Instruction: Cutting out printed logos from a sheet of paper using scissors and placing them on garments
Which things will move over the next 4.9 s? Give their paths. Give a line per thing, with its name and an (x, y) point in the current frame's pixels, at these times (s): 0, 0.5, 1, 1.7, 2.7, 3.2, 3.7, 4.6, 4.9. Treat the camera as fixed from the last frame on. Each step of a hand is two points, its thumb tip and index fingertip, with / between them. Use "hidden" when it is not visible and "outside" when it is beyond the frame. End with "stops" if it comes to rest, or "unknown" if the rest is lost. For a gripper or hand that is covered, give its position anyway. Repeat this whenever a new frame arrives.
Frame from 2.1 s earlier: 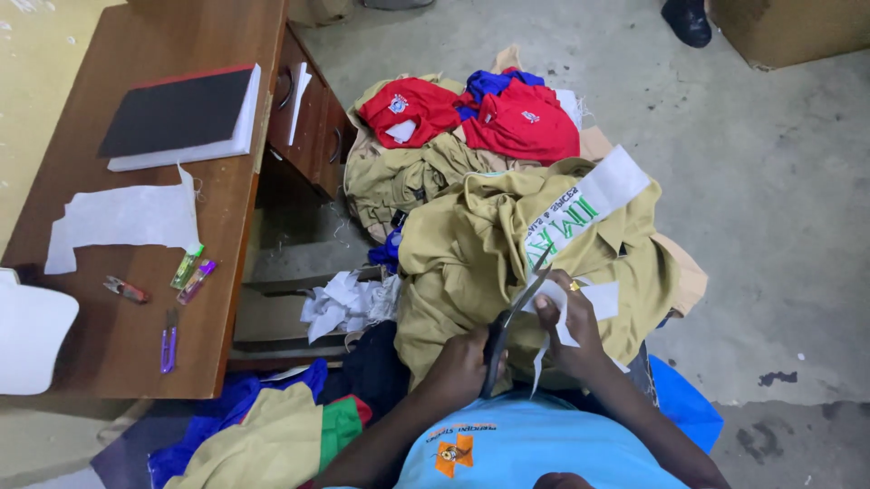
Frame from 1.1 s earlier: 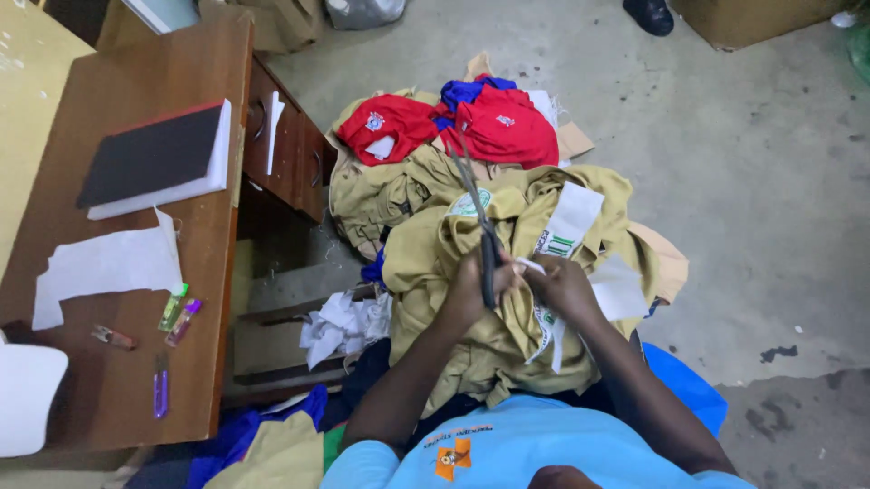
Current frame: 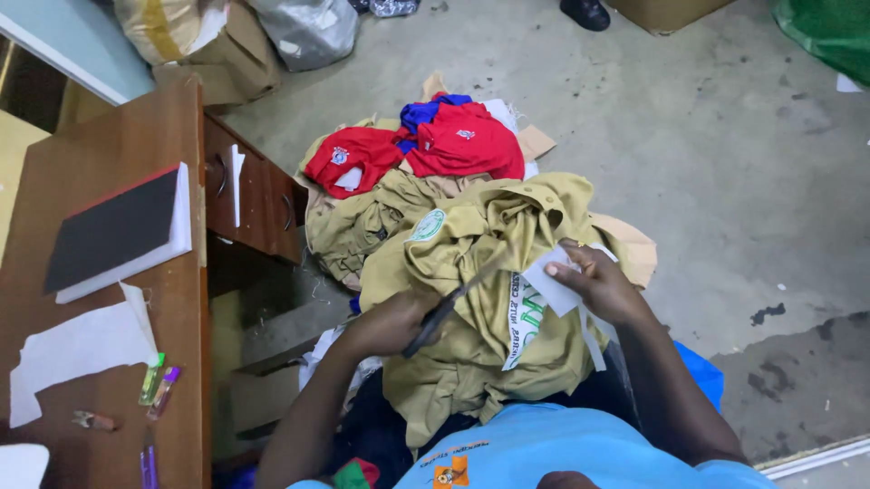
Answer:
black-handled scissors: (451, 299) (441, 337) (476, 308) (502, 237) (465, 284) (227, 451) outside (377, 327) (369, 335)
khaki embroidered shirt: (483, 292) (480, 291) (483, 295) (484, 299) (548, 294) (384, 384) outside stops
white backing paper scraps: (568, 283) (567, 288) (558, 305) (568, 317) (629, 372) (520, 328) (480, 352) (418, 335) (462, 309)
left hand: (447, 336)/(436, 328) (418, 368)/(412, 361) (446, 340)/(433, 347) (512, 289)/(485, 259) (460, 307)/(470, 280) (261, 446)/(273, 430) outside (439, 335)/(426, 328) (426, 344)/(418, 339)
right hand: (543, 275)/(545, 280) (541, 272)/(539, 283) (527, 292)/(537, 302) (518, 326)/(513, 338) (513, 294)/(511, 287) (483, 303)/(476, 301) (457, 272)/(457, 293) (417, 314)/(413, 311) (470, 272)/(475, 279)

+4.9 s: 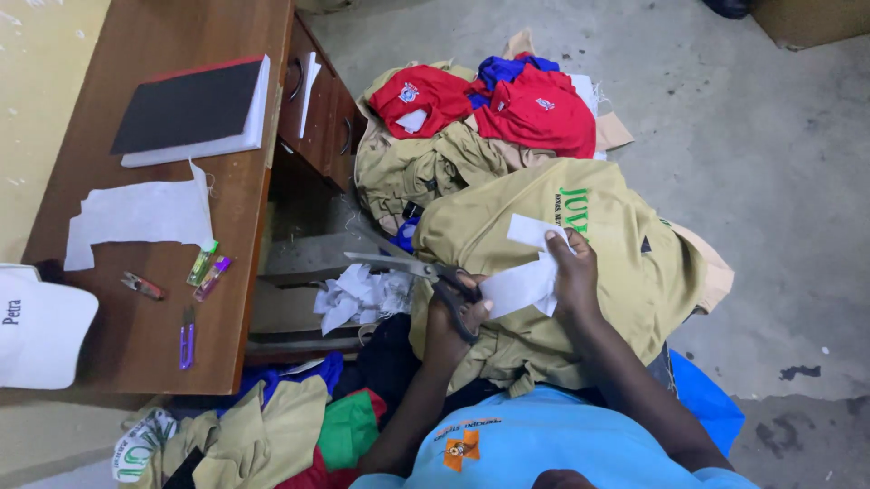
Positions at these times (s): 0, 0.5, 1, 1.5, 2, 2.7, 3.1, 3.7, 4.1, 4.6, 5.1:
black-handled scissors: (430, 272) (456, 252) (452, 256) (433, 255) (337, 289) (342, 267) (416, 213) (505, 241) (492, 242) (504, 237) (422, 214)
khaki embroidered shirt: (564, 265) (564, 265) (564, 265) (564, 265) (564, 265) (564, 265) (543, 266) (543, 259) (548, 254) (552, 258) (559, 247)
white backing paper scraps: (527, 272) (497, 294) (498, 288) (461, 288) (361, 293) (361, 279) hidden hidden hidden hidden hidden
left hand: (485, 296)/(477, 289) (490, 282)/(495, 280) (500, 294)/(504, 278) (467, 285)/(458, 291) (355, 276)/(354, 295) (358, 263)/(360, 271) (444, 235)/(436, 231) (534, 288)/(527, 280) (528, 288)/(512, 272) (558, 292)/(550, 264) (461, 251)/(465, 223)
right hand: (543, 237)/(545, 246) (492, 278)/(492, 285) (492, 279)/(495, 251) (457, 329)/(457, 247) (492, 300)/(480, 271) (571, 212)/(577, 202) (654, 199)/(646, 199) (647, 232)/(649, 254) (535, 308)/(534, 275) (533, 274)/(522, 261) (517, 314)/(512, 294)

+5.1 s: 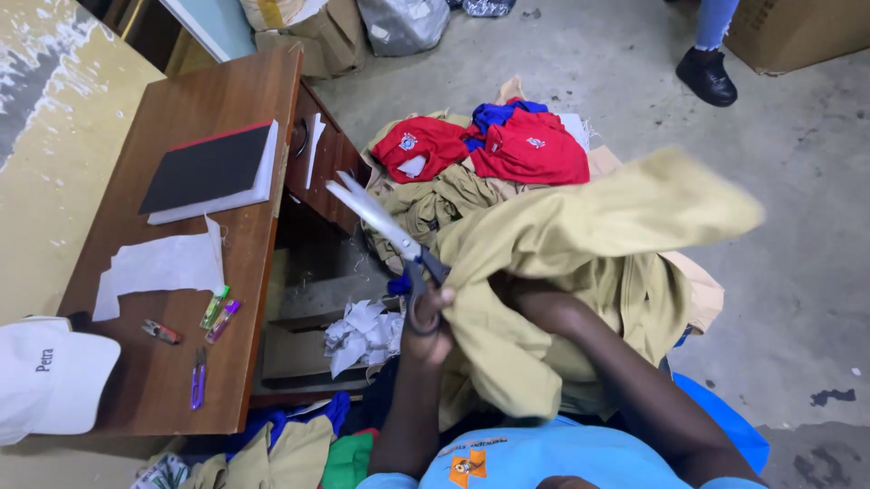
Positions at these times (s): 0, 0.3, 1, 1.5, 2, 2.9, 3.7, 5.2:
black-handled scissors: (411, 251) (365, 273) (389, 284) (468, 292) (441, 281) (396, 261) (429, 241) (488, 262)
khaki embroidered shirt: (557, 278) (539, 296) (547, 293) (539, 295) (547, 293) (518, 308) (534, 320) (536, 302)
white backing paper sheet: hidden hidden (499, 325) (493, 325) (476, 277) (555, 272) (546, 268) (551, 300)
left hand: (448, 284)/(452, 257) (415, 290)/(415, 284) (429, 289)/(417, 285) (483, 327)/(473, 317) (471, 283)/(457, 271) (432, 282)/(430, 277) (495, 278)/(482, 269) (518, 275)/(505, 264)
right hand: (516, 345)/(511, 326) (520, 347)/(526, 343) (510, 271)/(500, 264) (521, 286)/(516, 268) (477, 256)/(467, 227) (580, 234)/(572, 244) (593, 284)/(631, 255) (541, 329)/(543, 330)

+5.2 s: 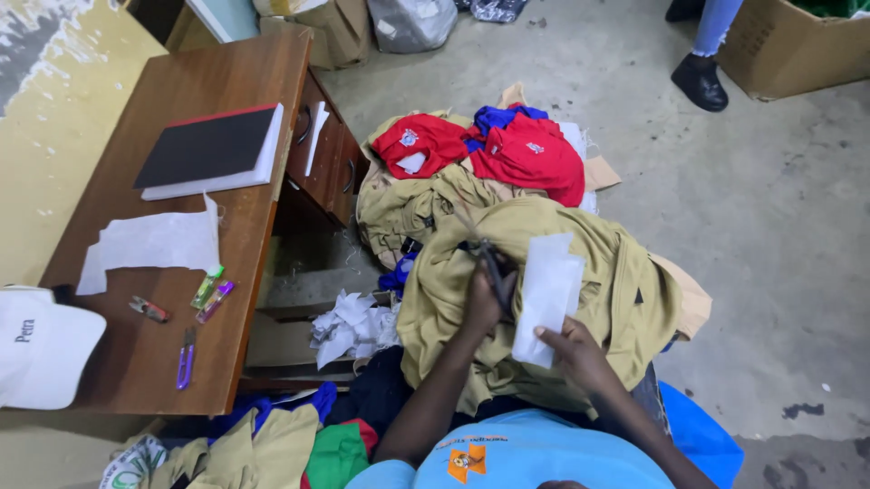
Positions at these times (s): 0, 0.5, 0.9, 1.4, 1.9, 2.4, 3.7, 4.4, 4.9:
black-handled scissors: (487, 255) (472, 388) (499, 341) (508, 337) (495, 328) (485, 336) (508, 330) (486, 335) (507, 330)
white backing paper sheet: (548, 296) (567, 258) (566, 268) (555, 284) (553, 293) (566, 290) (556, 304) (593, 293) (574, 310)
left hand: (516, 269)/(504, 258) (468, 416)/(463, 408) (490, 387)/(482, 389) (506, 381)/(501, 377) (480, 367)/(475, 364) (455, 363)/(447, 350) (506, 367)/(496, 358) (455, 363)/(450, 352) (476, 362)/(474, 350)
right hand: (536, 324)/(537, 325) (564, 280)/(556, 272) (550, 298)/(543, 297) (541, 321)/(555, 341) (556, 317)/(579, 323) (563, 274)/(566, 275) (552, 321)/(556, 297) (597, 286)/(587, 273) (577, 306)/(569, 306)

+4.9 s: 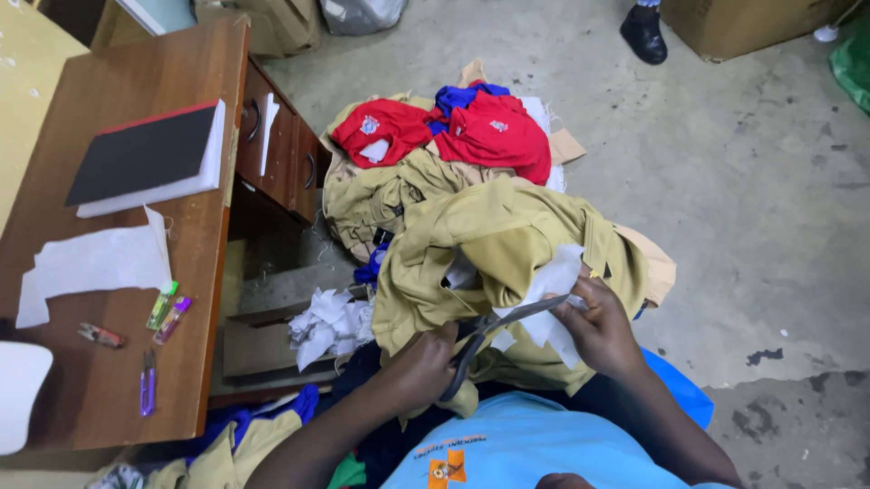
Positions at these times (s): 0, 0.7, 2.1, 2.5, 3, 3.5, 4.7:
black-handled scissors: (487, 326) (477, 319) (473, 335) (472, 337) (500, 333) (496, 281) (475, 306)
khaki embroidered shirt: (510, 285) (508, 282) (497, 272) (495, 282) (495, 285) (503, 291) (494, 287)
white backing paper sheet: (551, 302) (558, 315) (514, 320) (545, 307) (583, 292) (577, 302) (560, 322)
left hand: (458, 363)/(455, 351) (436, 340)/(437, 333) (442, 375)/(443, 361) (436, 371)/(433, 361) (497, 381)/(492, 374) (534, 323)/(531, 303) (496, 355)/(494, 350)
right hand: (553, 298)/(545, 298) (576, 283)/(546, 278) (514, 315)/(512, 311) (555, 302)/(543, 280) (611, 287)/(591, 269) (560, 269)/(550, 281) (529, 287)/(535, 299)

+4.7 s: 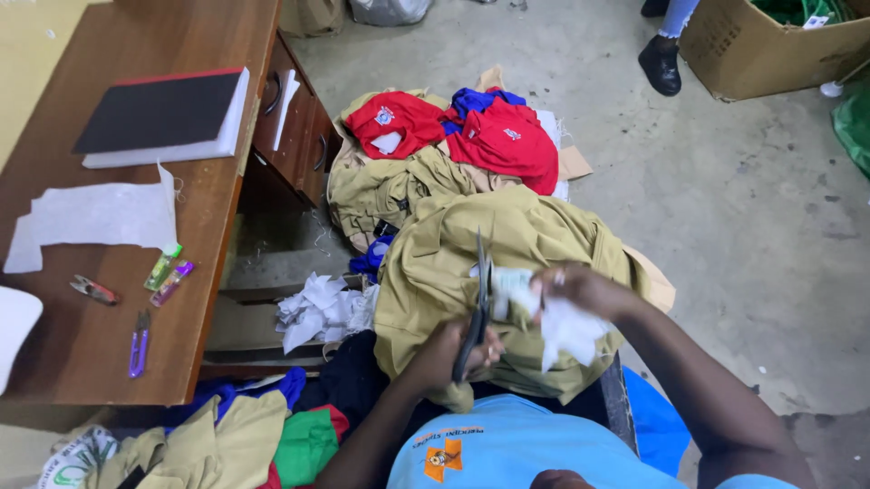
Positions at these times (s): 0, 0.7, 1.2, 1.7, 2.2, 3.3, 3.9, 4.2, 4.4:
black-handled scissors: (483, 302) (491, 341) (499, 311) (461, 290) (452, 248) (442, 360) (476, 329) (462, 313) (440, 286)
white backing paper sheet: (564, 326) (530, 287) (517, 299) (510, 339) (520, 342) (523, 345) (525, 355) (524, 366) (495, 367)
left hand: (499, 351)/(497, 347) (488, 377)/(502, 354) (498, 344)/(486, 345) (465, 317)/(462, 323) (475, 268)/(468, 256) (430, 401)/(421, 396) (462, 375)/(447, 365) (462, 359)/(445, 353) (483, 330)/(472, 311)
right hand: (537, 289)/(542, 302) (543, 252)/(538, 262) (531, 272)/(530, 284) (504, 304)/(498, 304) (497, 288)/(492, 294) (503, 305)/(505, 321) (502, 325)/(506, 333) (502, 329)/(492, 328) (491, 320)/(484, 322)

